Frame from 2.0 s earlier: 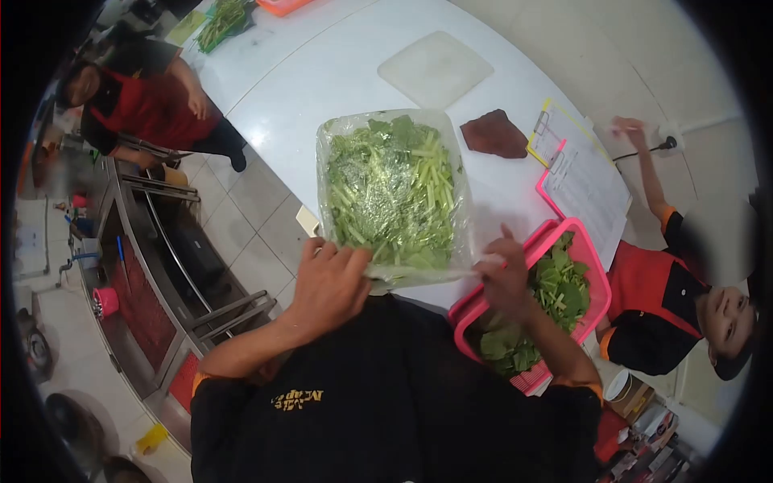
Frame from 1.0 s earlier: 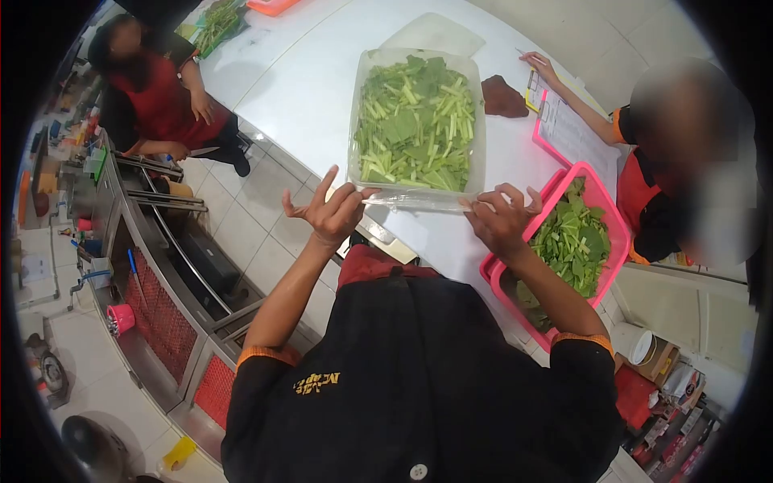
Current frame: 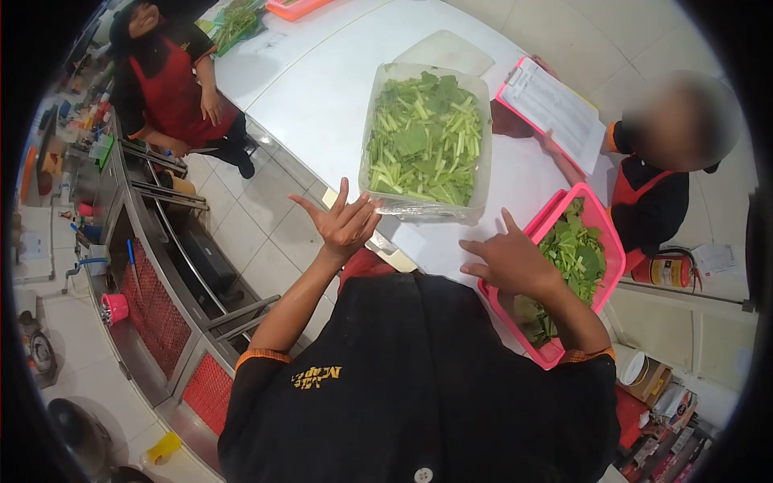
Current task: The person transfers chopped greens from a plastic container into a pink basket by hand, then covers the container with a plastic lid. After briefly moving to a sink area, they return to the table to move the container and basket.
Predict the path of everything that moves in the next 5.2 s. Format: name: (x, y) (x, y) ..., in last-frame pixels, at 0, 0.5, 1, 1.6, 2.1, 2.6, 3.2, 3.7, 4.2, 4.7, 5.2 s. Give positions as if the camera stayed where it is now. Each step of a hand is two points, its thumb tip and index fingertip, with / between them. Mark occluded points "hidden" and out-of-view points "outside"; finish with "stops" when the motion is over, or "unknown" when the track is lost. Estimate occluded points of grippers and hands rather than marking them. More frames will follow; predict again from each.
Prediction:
clear plastic container of chopped greens: (426, 140) (426, 140) (426, 140) (426, 140) (396, 154) (376, 127) (384, 127) stops
clear plastic wrap: (425, 157) (424, 156) (421, 157) (444, 93) (505, 94) (526, 200) (516, 212) (504, 186) (569, 345) (598, 284) (274, 104)
left hand: (374, 208)/(375, 206) (371, 208)/(367, 206) (373, 208)/(367, 207) (460, 49)/(445, 30) (397, 83)/(402, 77) (321, 76)/(320, 76) (362, 56)/(349, 59) (355, 76)/(362, 70) (415, 117)/(389, 89) (392, 88)/(368, 101) (268, 103)/(292, 101)
right hand: (466, 271)/(469, 247) (466, 290)/(472, 262) (440, 221)/(420, 211) (451, 103)/(461, 99) (514, 52)/(516, 65) (567, 197)/(548, 188) (507, 171)/(516, 172) (503, 162)/(509, 165) (584, 311)/(590, 287) (645, 273)/(635, 278) (269, 134)/(274, 130)

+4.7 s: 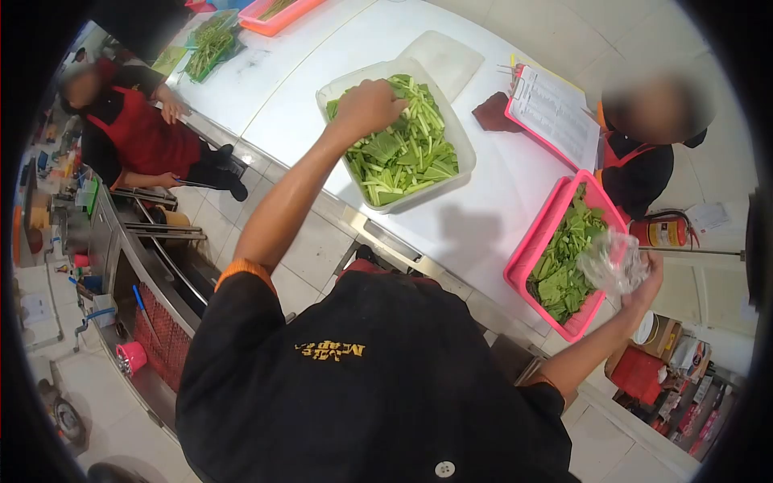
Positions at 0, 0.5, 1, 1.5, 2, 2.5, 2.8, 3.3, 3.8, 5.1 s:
clear plastic wrap: (612, 263) (298, 132) (294, 280) (298, 337) (317, 336) (335, 335) (342, 307) (231, 353) (178, 339) (169, 197)
handful of green leaves: hidden hidden (391, 155) (390, 162) (493, 143) (583, 214) hidden hidden hidden hidden
left hand: (411, 104)/(386, 117) (285, 130)/(309, 125) (287, 310)/(289, 317) (290, 319)/(296, 323) (327, 344)/(329, 348) (327, 321)/(332, 326) (337, 294)/(342, 293) (212, 347)/(229, 325) (179, 348)/(182, 334) (163, 300)/(164, 315)
right hand: (650, 249)/(643, 254) (311, 169)/(310, 163) (390, 115)/(390, 100) (375, 179)/(379, 136) (512, 160)/(498, 154) (589, 239)/(591, 210) (582, 246)/(587, 236) (227, 364)/(206, 346) (171, 344)/(167, 346) (166, 196)/(168, 194)

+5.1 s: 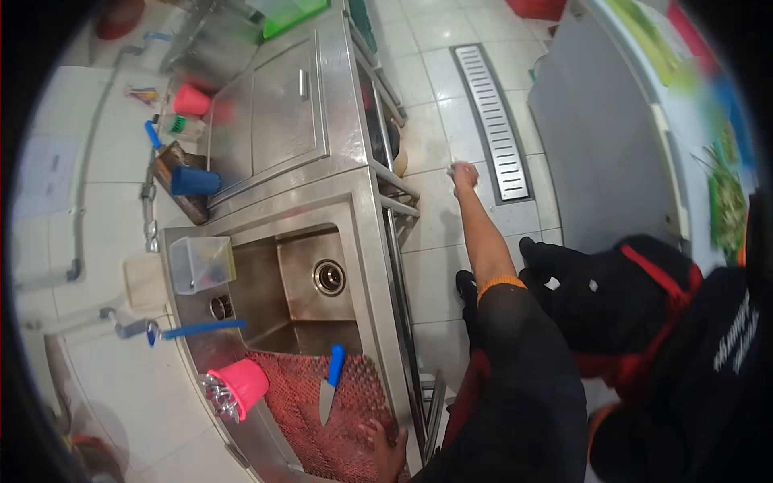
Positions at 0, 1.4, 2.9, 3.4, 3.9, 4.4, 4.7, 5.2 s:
clear plastic container of chopped greens: (655, 473) (655, 473) (655, 473) (655, 473) (655, 473) (655, 473) (655, 473) outside
small brown block: (237, 457) (237, 457) outside (363, 475) stops
left hand: (406, 428)/(373, 419) (264, 481)/(255, 480) outside outside outside/(450, 479) outside outside outside
right hand: (452, 164)/(456, 163) (476, 397)/(476, 390) outside outside outside outside unknown

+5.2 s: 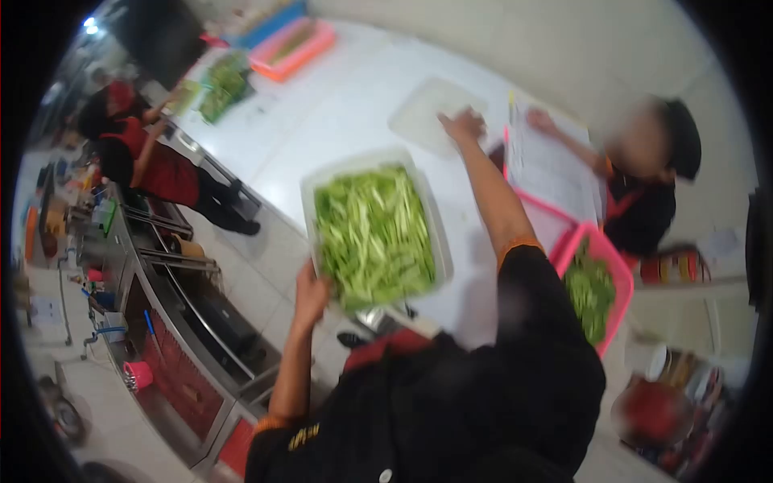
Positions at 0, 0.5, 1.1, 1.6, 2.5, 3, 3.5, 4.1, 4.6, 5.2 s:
clear plastic container of chopped greens: (374, 234) (375, 240) (370, 217) (369, 203) (376, 216) (371, 209) (366, 182) (392, 148) (409, 158) (411, 195)
translucent plastic lid: (435, 115) (436, 113) (415, 231) (373, 195) (375, 207) (370, 203) (362, 181) (390, 147) (406, 157) (408, 196)
left hand: (330, 280)/(328, 251) (325, 260)/(308, 249) (303, 200)/(290, 183) (302, 175)/(303, 178) (293, 217)/(290, 218) (284, 209)/(286, 215) (284, 205)/(262, 187) (269, 107)/(250, 93) (303, 145)/(296, 165) (300, 192)/(301, 207)
right hand: (437, 116)/(470, 109) (455, 102)/(473, 88) (475, 242)/(483, 225) (439, 231)/(473, 212) (442, 162)/(440, 163) (436, 153)/(440, 145) (397, 48)/(417, 23) (365, 81)/(393, 39) (380, 129)/(399, 97) (417, 161)/(414, 168)

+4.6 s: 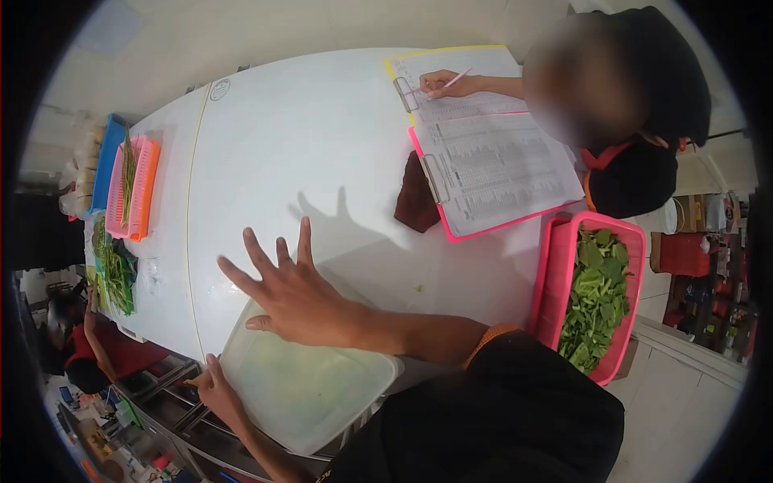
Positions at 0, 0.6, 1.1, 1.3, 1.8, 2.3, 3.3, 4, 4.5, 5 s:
clear plastic container of chopped greens: (308, 377) (344, 394) (372, 327) (377, 317) (341, 340) (319, 350) (413, 279) hidden hidden (375, 286)
translucent plastic lid: (306, 379) (343, 400) (368, 330) (374, 319) (328, 355) (302, 363) hidden hidden hidden hidden
left hand: (209, 356)/(221, 365) (250, 416)/(261, 411) (226, 359)/(230, 359) (208, 326)/(213, 332) (193, 316)/(189, 327) (196, 361)/(203, 361) (226, 333)/(211, 332) unknown
right hand: (251, 324)/(233, 262) (320, 333)/(324, 337) (321, 252)/(309, 226) (325, 239)/(321, 212) (341, 337)/(347, 338) (280, 325)/(249, 285) (275, 317)/(277, 279) unknown

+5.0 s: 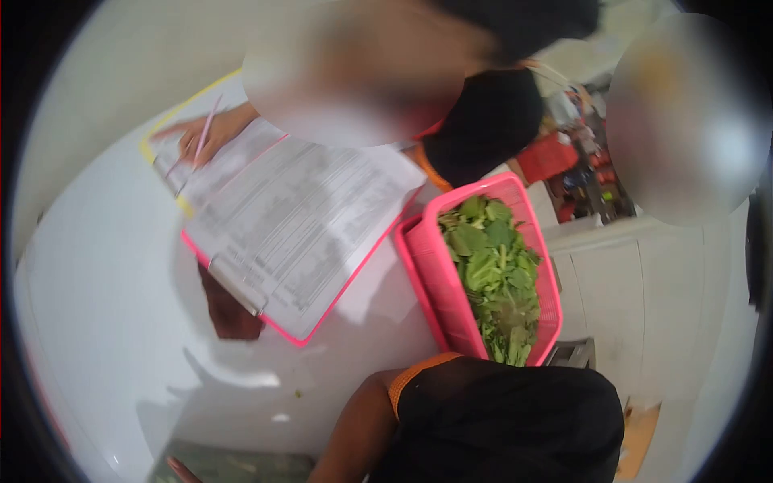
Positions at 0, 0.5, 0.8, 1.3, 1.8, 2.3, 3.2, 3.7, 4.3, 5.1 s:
clear plastic container of chopped greens: (236, 466) outside outside (213, 481) outside outside outside outside outside outside
left hand: (200, 463)/(184, 463) outside outside outside outside outside outside outside outside outside

